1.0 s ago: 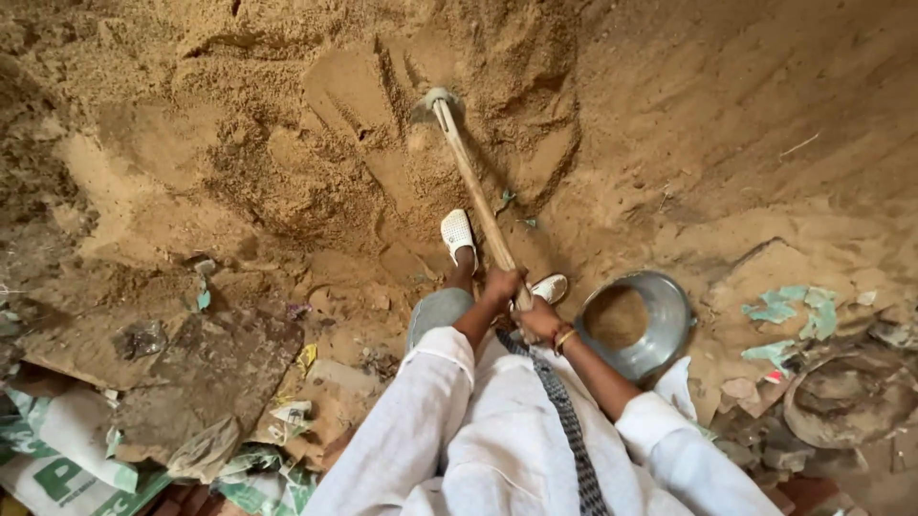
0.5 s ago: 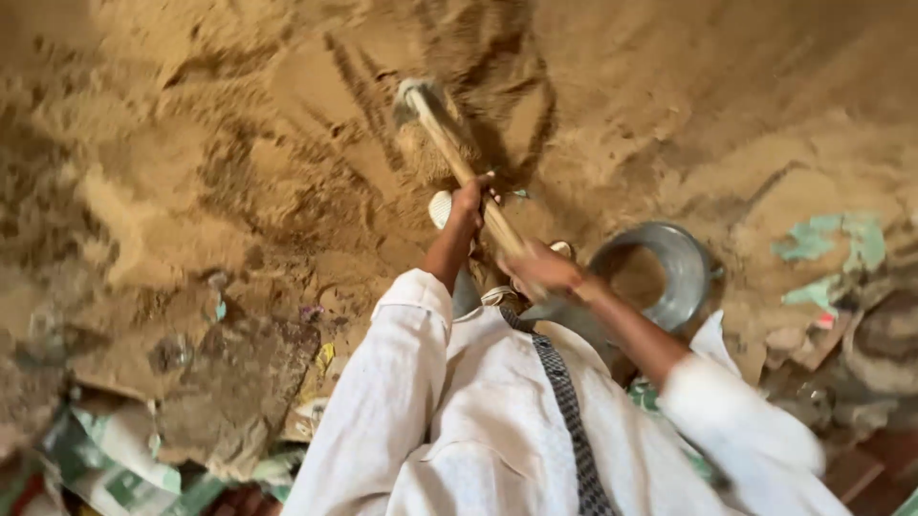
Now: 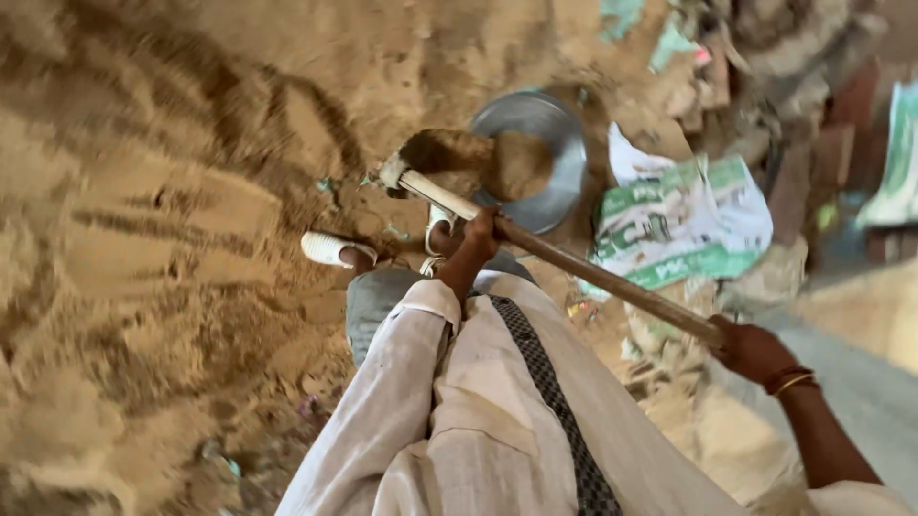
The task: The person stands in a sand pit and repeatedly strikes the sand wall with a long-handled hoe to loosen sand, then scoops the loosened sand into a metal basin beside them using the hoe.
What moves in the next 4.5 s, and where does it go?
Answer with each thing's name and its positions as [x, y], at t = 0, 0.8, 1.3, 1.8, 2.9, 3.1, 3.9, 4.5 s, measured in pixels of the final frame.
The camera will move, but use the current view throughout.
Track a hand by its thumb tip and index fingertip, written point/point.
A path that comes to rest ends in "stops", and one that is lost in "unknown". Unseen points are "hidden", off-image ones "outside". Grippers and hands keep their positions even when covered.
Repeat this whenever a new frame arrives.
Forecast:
long wooden-handled hoe: [519, 238] [306, 258] [299, 243] [320, 255] [534, 253] [431, 223] [388, 273] [403, 260]
left hand: [490, 201]/[495, 209] [200, 233]/[215, 237] [416, 245]/[407, 252] [417, 265]/[424, 265] [504, 220]/[507, 223] [394, 197]/[404, 199] [454, 293]/[456, 294] [442, 236]/[448, 239]
right hand: [702, 350]/[703, 321] [388, 284]/[377, 254] [431, 282]/[425, 272] [411, 307]/[411, 304] [707, 348]/[707, 324] [610, 296]/[608, 275] [487, 319]/[484, 311] [496, 296]/[507, 293]

